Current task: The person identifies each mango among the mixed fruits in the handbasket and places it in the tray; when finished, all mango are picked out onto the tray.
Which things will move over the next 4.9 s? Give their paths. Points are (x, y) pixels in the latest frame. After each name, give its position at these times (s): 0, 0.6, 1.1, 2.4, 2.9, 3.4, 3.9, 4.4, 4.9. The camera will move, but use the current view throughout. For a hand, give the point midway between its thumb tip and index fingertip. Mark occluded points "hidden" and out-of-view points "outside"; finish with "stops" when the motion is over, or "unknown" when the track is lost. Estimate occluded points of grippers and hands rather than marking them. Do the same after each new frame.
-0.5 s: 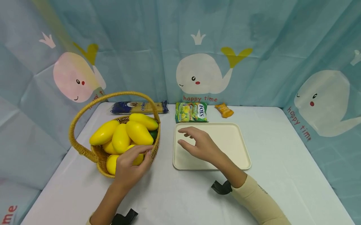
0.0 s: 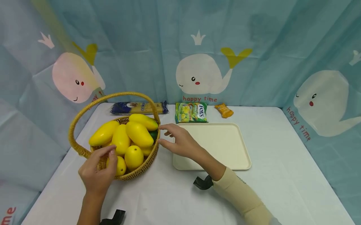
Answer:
yellow mango: (139, 134) (139, 134) (139, 134) (139, 134) (144, 132) (156, 129) (175, 120) (183, 119) (181, 125)
left hand: (106, 149) (72, 151) (80, 151) stops
right hand: (154, 136) (142, 128) (135, 130) (135, 127) (141, 126) (155, 123) (176, 113) (183, 114) (182, 119)

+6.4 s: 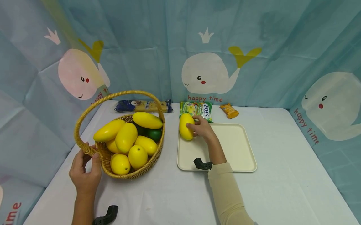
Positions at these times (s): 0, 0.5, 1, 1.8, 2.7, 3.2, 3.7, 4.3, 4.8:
yellow mango: (147, 121) (147, 121) (147, 121) (142, 118) (141, 127) (141, 132) (144, 134) (149, 135) (160, 135)
right hand: (186, 121) (188, 117) (150, 127) (139, 121) (140, 127) (138, 133) (141, 134) (147, 136) (159, 136)

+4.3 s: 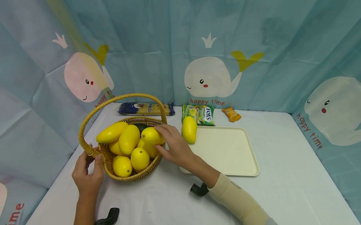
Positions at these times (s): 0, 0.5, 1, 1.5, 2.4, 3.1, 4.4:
yellow mango: (152, 136) (164, 135) (180, 129) (193, 122) (205, 126) (203, 129) (202, 130)
right hand: (150, 138) (161, 138) (178, 130) (193, 119) (206, 121) (205, 123) (203, 125)

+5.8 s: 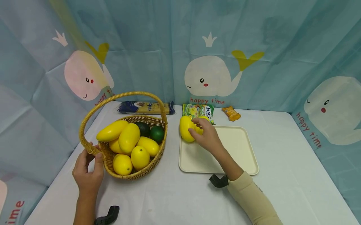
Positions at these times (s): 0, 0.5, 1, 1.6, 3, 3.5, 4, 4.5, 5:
yellow mango: (140, 157) (140, 157) (140, 157) (140, 154) (156, 140) (164, 138) (176, 133) (196, 122) (213, 120)
right hand: (187, 126) (147, 153) (133, 160) (135, 152) (157, 128) (165, 126) (179, 121) (199, 112) (217, 111)

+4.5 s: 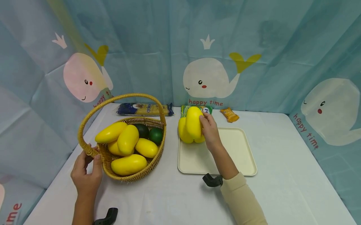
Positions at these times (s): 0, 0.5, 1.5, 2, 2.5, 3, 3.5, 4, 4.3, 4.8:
yellow mango: (195, 123) (211, 121) (216, 129) (216, 131) stops
right hand: (198, 113) (215, 112) (218, 122) (219, 123) (217, 123) (217, 123) (220, 120) (220, 116) (210, 117) (165, 133)

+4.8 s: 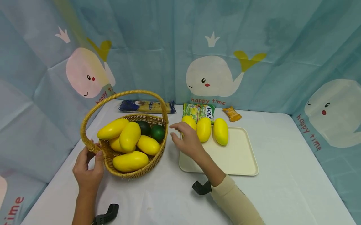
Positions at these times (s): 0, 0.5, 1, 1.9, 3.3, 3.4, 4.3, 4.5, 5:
yellow mango: (130, 136) (129, 137) (129, 135) (138, 137) (229, 123) (235, 123) (235, 132) stops
right hand: (167, 131) (131, 129) (126, 128) (136, 130) (231, 116) (236, 116) (236, 127) stops

